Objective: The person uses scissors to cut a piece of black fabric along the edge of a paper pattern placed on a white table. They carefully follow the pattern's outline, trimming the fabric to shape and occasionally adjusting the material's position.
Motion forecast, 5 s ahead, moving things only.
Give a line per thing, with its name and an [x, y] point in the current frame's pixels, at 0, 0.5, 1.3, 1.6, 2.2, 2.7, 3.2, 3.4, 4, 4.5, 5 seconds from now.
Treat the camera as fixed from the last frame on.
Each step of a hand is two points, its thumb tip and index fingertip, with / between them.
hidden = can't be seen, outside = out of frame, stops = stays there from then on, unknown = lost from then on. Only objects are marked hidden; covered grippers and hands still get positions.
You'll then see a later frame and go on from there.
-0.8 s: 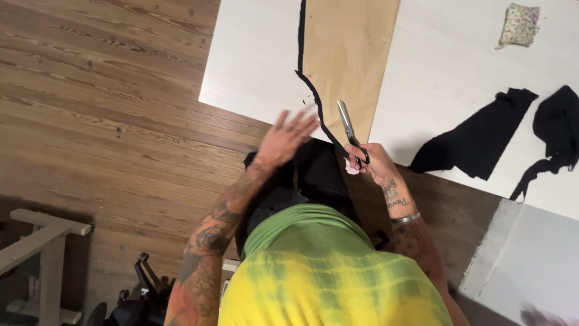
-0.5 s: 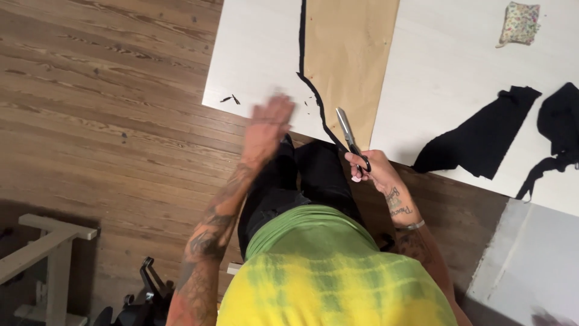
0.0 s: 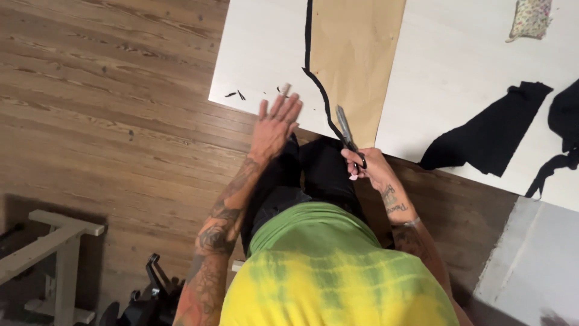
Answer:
metal scissors with black handles: [349, 140] [333, 134] [334, 132] [333, 129] [330, 124] [354, 137] [396, 106] [390, 114] [331, 124] [317, 127] [318, 122]
left hand: [300, 125]/[302, 102] [302, 101]/[312, 79] [282, 86]/[302, 67] [283, 86]/[301, 67] [284, 86]/[301, 67] [307, 43]/[329, 28] [316, 62]/[321, 45] [310, 84]/[311, 71] [307, 79]/[306, 77] [306, 82]/[305, 80] [294, 74]/[294, 75]
right hand: [341, 151]/[347, 164] [326, 144]/[335, 159] [329, 144]/[340, 159] [327, 141]/[339, 155] [326, 139]/[340, 149] [354, 146]/[368, 132] [393, 131]/[408, 117] [376, 132]/[386, 133] [323, 134]/[326, 148] [309, 133]/[310, 148] [310, 131]/[314, 145]

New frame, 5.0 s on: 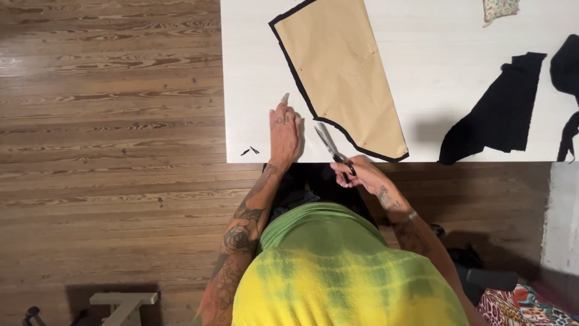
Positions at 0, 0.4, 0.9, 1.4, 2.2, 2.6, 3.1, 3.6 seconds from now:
metal scissors with black handles: [335, 153] [339, 154] [332, 148] [331, 147] [354, 169] [414, 161] [450, 174] [509, 144]
left hand: [301, 117]/[300, 117] [307, 121]/[312, 114] [304, 119]/[317, 106] [302, 120]/[316, 107] [308, 154]/[311, 146] [326, 180]/[342, 169] [282, 137]/[258, 111] [358, 172]/[369, 156]
right hand: [330, 163]/[337, 174] [331, 163]/[338, 175] [324, 156]/[333, 166] [320, 159]/[332, 168] [351, 185]/[359, 192] [404, 170]/[404, 182] [440, 182]/[436, 197] [485, 156]/[494, 168]

